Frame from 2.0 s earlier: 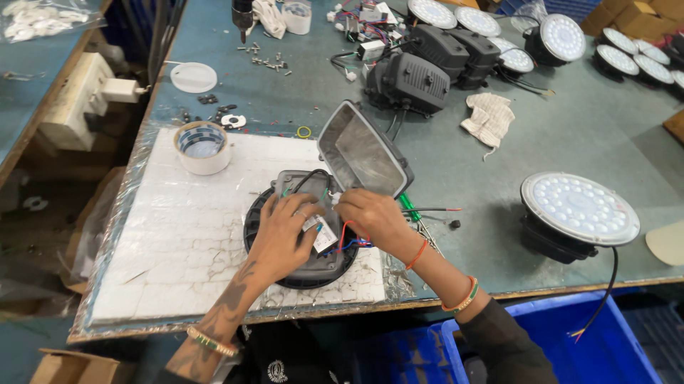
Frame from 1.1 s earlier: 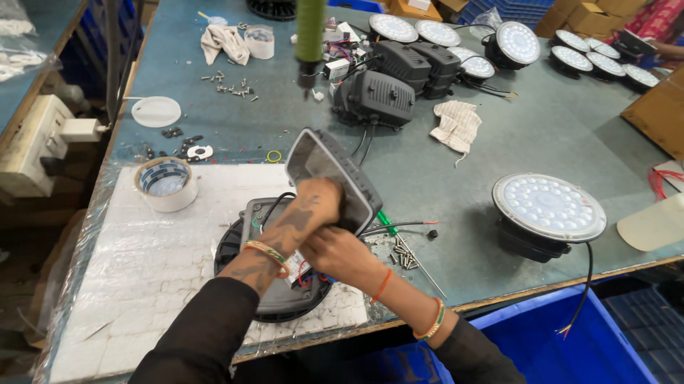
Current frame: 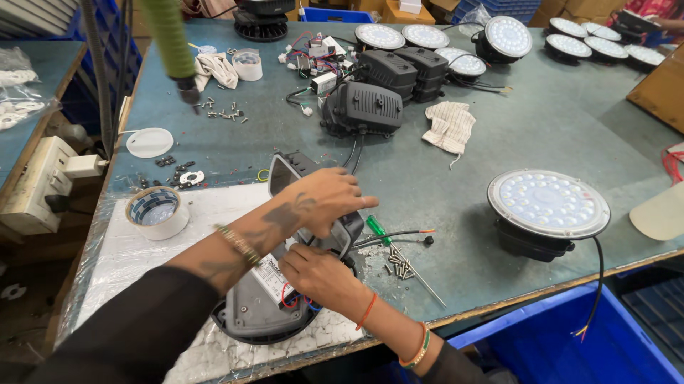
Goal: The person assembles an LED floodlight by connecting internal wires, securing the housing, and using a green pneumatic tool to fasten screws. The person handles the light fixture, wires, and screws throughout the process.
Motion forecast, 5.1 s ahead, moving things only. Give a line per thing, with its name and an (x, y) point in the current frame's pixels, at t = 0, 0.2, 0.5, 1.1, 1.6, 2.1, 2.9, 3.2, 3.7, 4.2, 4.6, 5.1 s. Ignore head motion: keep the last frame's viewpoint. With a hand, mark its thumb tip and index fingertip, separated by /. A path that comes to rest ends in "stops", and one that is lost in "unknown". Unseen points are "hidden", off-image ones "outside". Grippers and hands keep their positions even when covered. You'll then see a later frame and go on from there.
dark grey ribbed housing cover: (315, 197) (315, 197) (302, 194) (278, 213) (278, 212) (288, 203) (274, 207) (280, 208) (295, 203) stops
left hand: (324, 223)/(372, 204) (326, 212)/(364, 200) (318, 199)/(357, 188) (290, 246)/(318, 208) (300, 258)/(330, 210) (292, 186)/(299, 194) (231, 191)/(259, 186) (244, 188)/(266, 186) (282, 240)/(282, 237) (276, 284)/(278, 267) (273, 283)/(273, 261) (268, 279)/(265, 259)

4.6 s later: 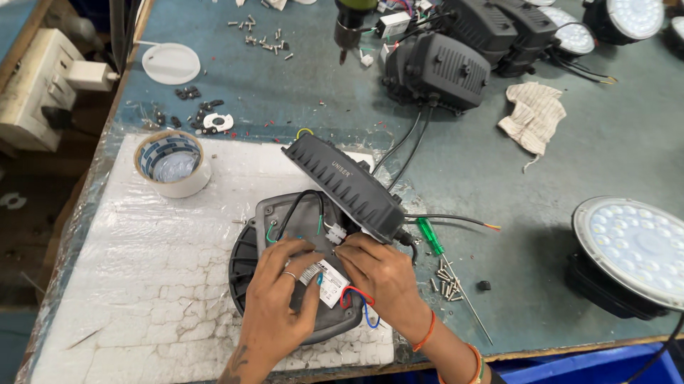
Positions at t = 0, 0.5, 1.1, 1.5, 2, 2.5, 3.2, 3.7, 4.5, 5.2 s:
left hand: (313, 283)/(318, 258) (306, 276)/(309, 254) (305, 278)/(307, 258) (308, 276)/(313, 257) (319, 271)/(325, 259) (330, 278)/(323, 259) (329, 273)/(329, 261) (328, 270)/(327, 259) (333, 274)/(335, 258) (332, 270)/(334, 259)
right hand: (342, 260)/(340, 250) (340, 261)/(335, 251) (347, 267)/(332, 256) (341, 260)/(333, 254) (349, 269)/(334, 257) (351, 262)/(338, 251) (347, 253)/(342, 248) (347, 254)/(341, 247) (347, 253)/(343, 249) (364, 255)/(362, 240)

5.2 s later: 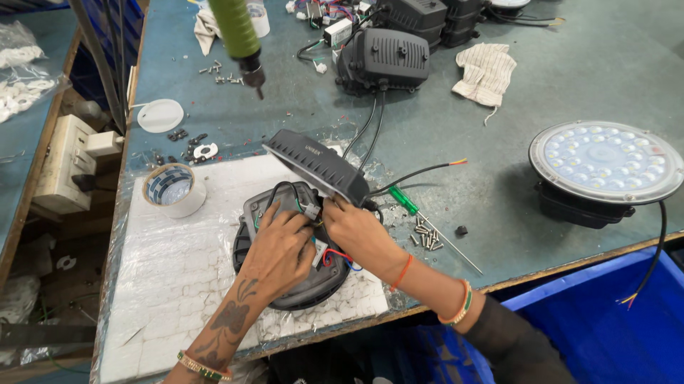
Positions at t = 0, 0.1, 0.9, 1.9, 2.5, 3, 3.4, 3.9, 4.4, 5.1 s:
green power screwdriver: (236, 32) (236, 32) (236, 32) (236, 32) (236, 32) (209, 62) (240, 103) (251, 136) (255, 131) (258, 131)
left hand: (308, 242)/(310, 234) (308, 243)/(310, 234) (307, 243)/(311, 234) (303, 249)/(306, 234) (210, 109)/(140, 77) (220, 23)/(219, 39) (296, 163)/(287, 160) (307, 189)/(300, 187) stops
right hand: (337, 226)/(333, 214) (337, 226)/(334, 217) (335, 236)/(323, 223) (317, 237)/(314, 230) stops

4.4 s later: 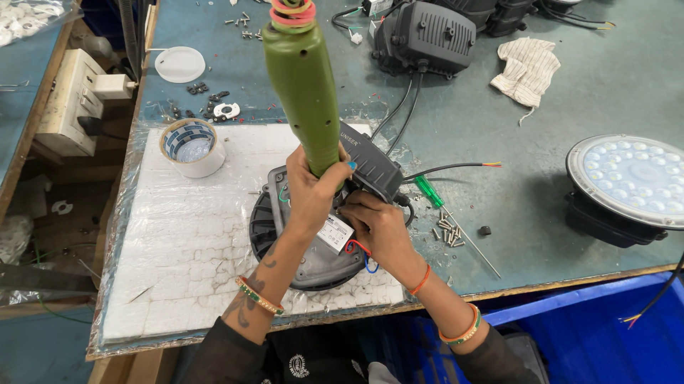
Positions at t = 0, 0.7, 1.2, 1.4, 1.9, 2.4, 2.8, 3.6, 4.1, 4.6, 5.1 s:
green power screwdriver: (305, 96) (309, 97) (309, 98) (311, 100) (305, 96) (297, 103) (294, 103) (293, 96) (286, 94) stops

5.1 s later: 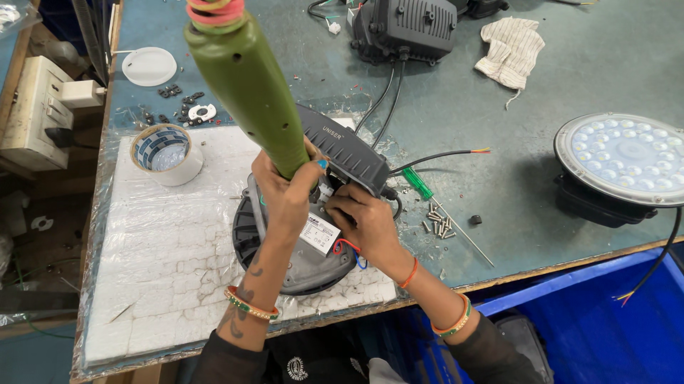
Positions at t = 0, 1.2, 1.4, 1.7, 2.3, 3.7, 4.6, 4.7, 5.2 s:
green power screwdriver: (251, 96) (260, 107) (264, 107) (264, 106) (267, 107) (280, 112) (282, 114) (273, 102) (304, 49)
wires with white connector: (325, 190) (328, 192) (329, 192) (329, 191) (330, 192) (331, 197) (329, 196) (327, 197) (309, 191)
left hand: (316, 165)/(310, 155) (323, 173)/(317, 166) (326, 172)/(320, 166) (324, 172)/(318, 165) (328, 171)/(320, 164) (331, 174)/(326, 166) (328, 170)/(323, 162) (321, 166)/(316, 158) (357, 177)/(337, 135)
right hand: (330, 212)/(328, 205) (332, 212)/(329, 206) (332, 212)/(329, 205) (332, 212)/(329, 206) (332, 212)/(330, 205) (342, 211)/(332, 204) (361, 223)/(336, 204) (365, 228)/(336, 207) (268, 84)/outside

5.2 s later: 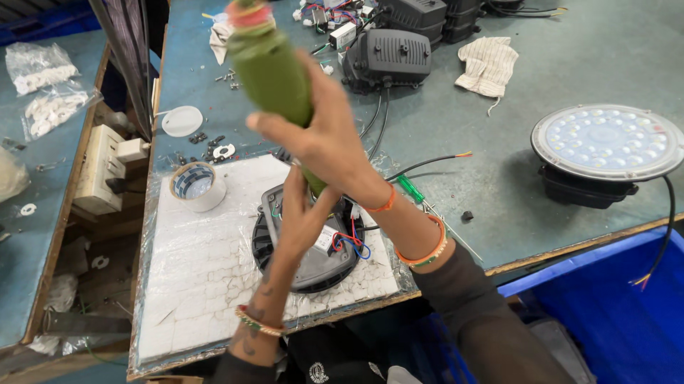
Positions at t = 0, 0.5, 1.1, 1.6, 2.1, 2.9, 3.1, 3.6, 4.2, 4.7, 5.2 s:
green power screwdriver: (280, 94) (311, 147) (314, 157) (305, 153) (288, 150) (294, 142) (305, 147) (302, 140) (312, 137) (314, 140) (297, 135)
wires with white connector: (307, 207) (293, 204) (306, 200) (304, 204) (302, 204) (299, 205) (304, 203) (306, 204) (308, 203) hidden hidden
left hand: (339, 187)/(320, 155) (288, 201)/(285, 198) (309, 198)/(307, 197) (307, 198)/(306, 197) (306, 202)/(304, 197) (306, 202)/(304, 190) (309, 201)/(305, 192) (310, 203)/(307, 195) (311, 201)/(309, 193) (313, 201)/(312, 194) (311, 208)/(304, 213)
right hand: (249, 118)/(265, 63) (277, 161)/(288, 151) (284, 170)/(292, 153) (277, 172)/(284, 166) (264, 168)/(275, 148) (269, 159)/(293, 121) (287, 167)/(308, 127) (287, 161)/(291, 139) (296, 165)/(299, 155) (302, 174)/(297, 166) (294, 167)/(289, 150)

